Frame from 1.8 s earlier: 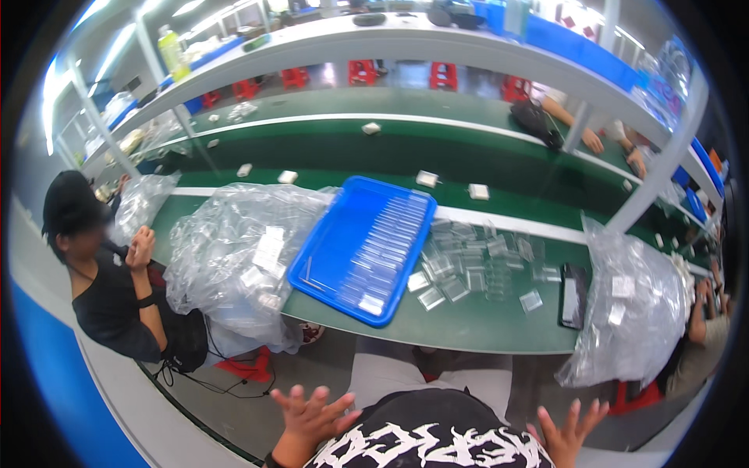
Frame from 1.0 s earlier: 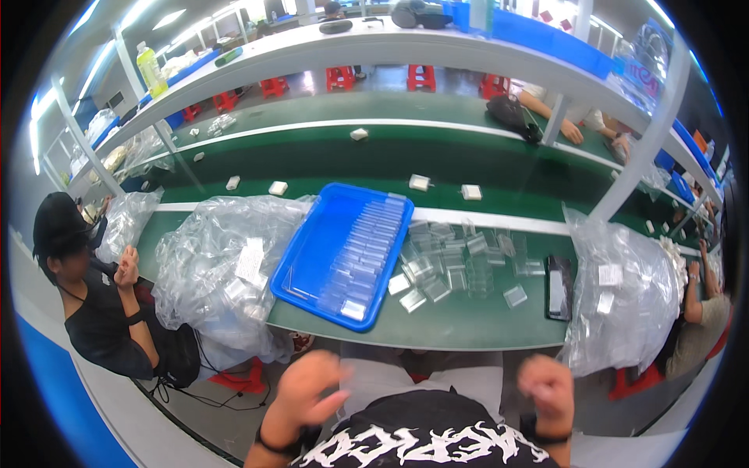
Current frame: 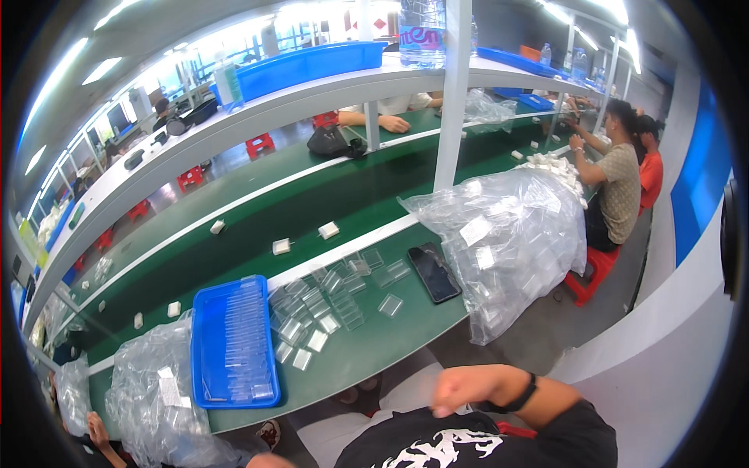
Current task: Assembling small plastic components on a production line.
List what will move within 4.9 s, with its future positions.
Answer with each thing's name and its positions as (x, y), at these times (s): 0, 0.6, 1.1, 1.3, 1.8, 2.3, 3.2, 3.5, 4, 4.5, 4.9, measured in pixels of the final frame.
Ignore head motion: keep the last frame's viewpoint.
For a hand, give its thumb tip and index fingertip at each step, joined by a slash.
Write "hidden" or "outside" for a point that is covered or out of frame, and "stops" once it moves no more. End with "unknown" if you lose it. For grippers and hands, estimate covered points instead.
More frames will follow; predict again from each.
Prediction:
blue tray of clear cases: (234, 343) (234, 343) (234, 343) (234, 343) (234, 343) (234, 343) (236, 347) (236, 356) stops
left hand: outside outside outside outside (335, 436)/(327, 442) (282, 425)/(261, 410) (259, 407)/(244, 400) (260, 411)/(240, 405) (264, 410)/(239, 404) (262, 411)/(238, 404) (275, 415)/(239, 413)
right hand: (438, 416)/(463, 398) (477, 452)/(498, 422) (514, 439)/(544, 419) (546, 423)/(575, 414) (396, 411)/(403, 400) (411, 366)/(399, 356) (393, 320)/(383, 304) (390, 319)/(382, 304) (388, 315)/(380, 303) (399, 315)/(386, 305) (392, 315)/(379, 308)

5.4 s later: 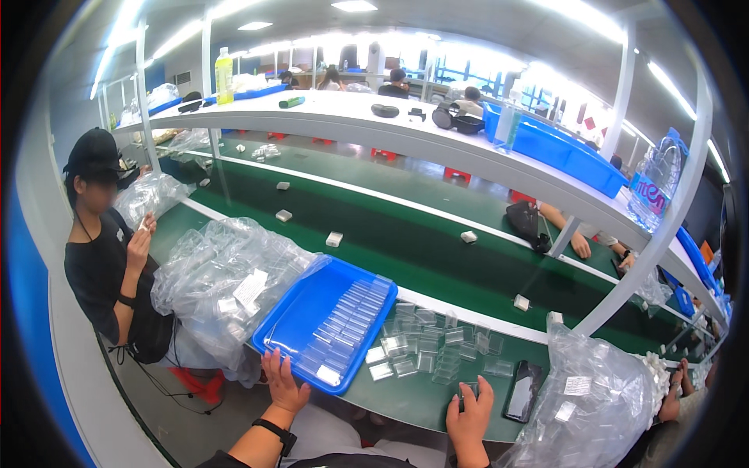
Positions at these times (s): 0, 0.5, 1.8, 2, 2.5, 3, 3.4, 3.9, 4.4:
small round black device: (444, 117) (444, 117) (446, 107) (451, 109) (462, 115) (464, 120) (463, 108) (459, 125) (458, 127)
left hand: (309, 382)/(286, 357) (314, 387)/(291, 362) (317, 390)/(304, 368) stops
right hand: (457, 400)/(463, 387) (495, 328)/(493, 308) (461, 118)/(438, 99) (468, 120)/(442, 101) (479, 125)/(449, 106) (481, 131)/(453, 111) (474, 127)/(458, 101) (456, 143)/(465, 117) (455, 143)/(463, 117)

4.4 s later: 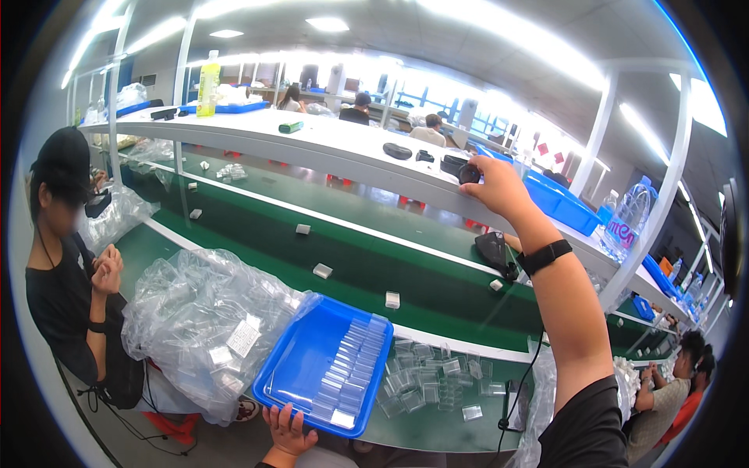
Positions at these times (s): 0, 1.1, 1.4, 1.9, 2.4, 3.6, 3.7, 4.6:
small clear plastic case: (472, 412) (472, 412) (472, 412) (469, 414) (465, 418) (473, 429) (472, 429) (467, 426)
left hand: (315, 431)/(299, 410) (313, 430)/(299, 410) (300, 427)/(285, 406) (303, 434)/(274, 404) (421, 448)/(425, 436) (465, 435)/(467, 419) (466, 436)/(469, 419) (461, 432)/(467, 418)
right hand: (464, 190)/(471, 165) (487, 429)/(495, 413) (465, 424)/(483, 406) (461, 428)/(471, 413) (460, 433)/(471, 414) (470, 438)/(479, 424) (472, 437)/(481, 423) (461, 434)/(459, 423)

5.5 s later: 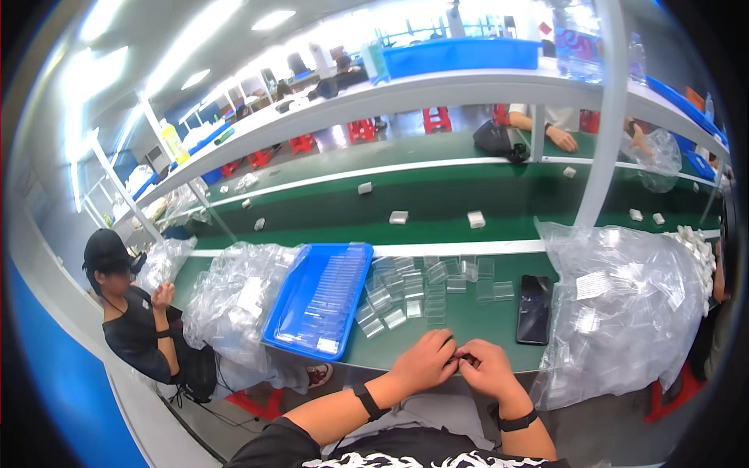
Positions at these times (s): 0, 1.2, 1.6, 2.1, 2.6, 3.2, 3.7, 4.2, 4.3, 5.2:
small clear plastic case: (458, 356) (449, 352) (453, 353) (469, 349) (476, 347) (485, 344) (464, 361) (456, 361) (458, 362) (461, 357)
left hand: (454, 361)/(454, 345) (447, 355)/(448, 338) (449, 358)/(450, 341) (456, 355)/(458, 333) (469, 359)/(474, 345) (474, 361)/(470, 348) (458, 377)/(464, 346) (451, 373)/(456, 334) (454, 378)/(457, 333) (451, 372)/(464, 330)
right hand: (462, 362)/(458, 354) (455, 356)/(451, 348) (455, 359)/(451, 352) (471, 361)/(465, 349) (491, 358)/(489, 351) (493, 365)/(501, 334) (457, 372)/(468, 358) (451, 383)/(453, 350) (452, 383)/(453, 351) (453, 376)/(465, 344)

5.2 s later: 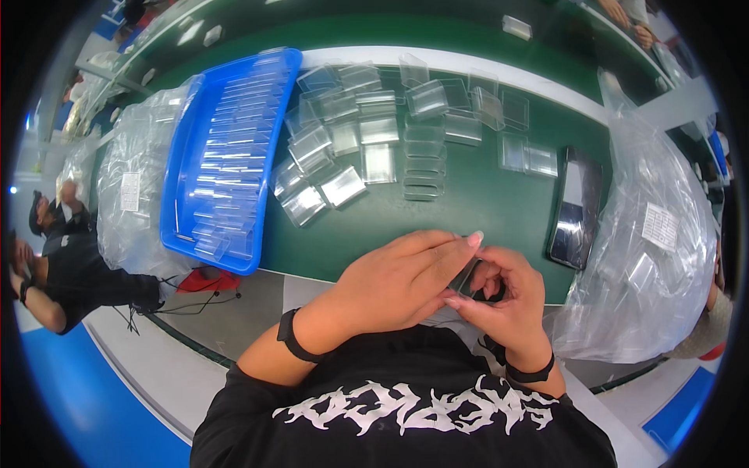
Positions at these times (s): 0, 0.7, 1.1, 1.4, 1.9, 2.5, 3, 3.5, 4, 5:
small clear plastic case: (465, 276) (458, 276) (458, 279) (466, 272) (469, 283) (461, 278) (455, 269) (461, 273) (466, 272) (475, 263)
left hand: (444, 294)/(479, 238) (438, 281)/(459, 258) (439, 288)/(446, 278) (444, 288)/(447, 272) (446, 291)/(451, 269) (442, 289)/(455, 263) (443, 296)/(453, 248) (448, 296)/(464, 252) (450, 294)/(465, 249) (452, 292)/(467, 240)
right hand: (447, 303)/(471, 252) (450, 295)/(464, 261) (457, 295)/(467, 265) (463, 288)/(477, 267) (463, 294)/(477, 275) (457, 289)/(467, 270) (451, 296)/(467, 243) (464, 295)/(474, 253) (465, 294)/(475, 249) (480, 281)/(489, 241)

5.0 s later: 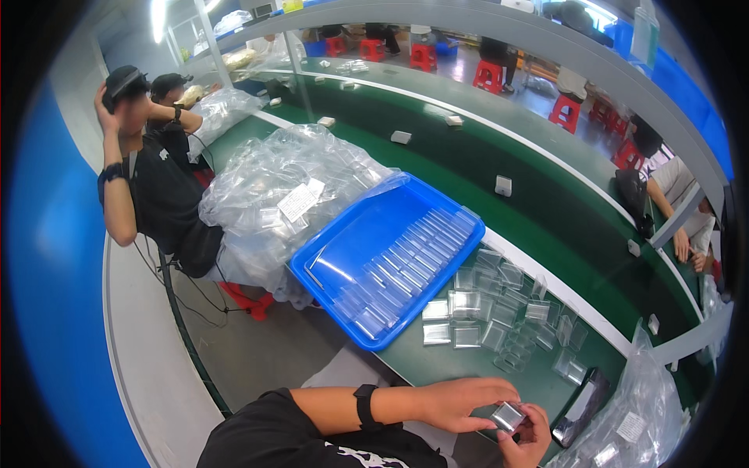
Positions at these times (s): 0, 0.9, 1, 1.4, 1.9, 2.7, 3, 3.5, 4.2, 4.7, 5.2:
small clear plastic case: (508, 417) (505, 418) (504, 419) (504, 419) (507, 418) (506, 419) (509, 418) (512, 417) (496, 425) (492, 422) (500, 422)
left hand: (490, 427)/(517, 399) (484, 425)/(518, 401) (484, 424)/(517, 402) (485, 425)/(516, 402) (486, 424)/(517, 401) (487, 426)/(517, 399) (488, 423)/(518, 403) (490, 424)/(520, 399) (477, 433)/(509, 409) (473, 431)/(503, 408) (488, 429)/(511, 405)
right hand: (499, 432)/(520, 408) (491, 433)/(518, 407) (490, 433)/(516, 408) (489, 432)/(515, 409) (493, 433)/(519, 406) (495, 430)/(514, 407) (496, 426)/(517, 404) (499, 428)/(524, 403) (473, 439)/(506, 415) (472, 438)/(504, 407) (483, 432)/(509, 407)

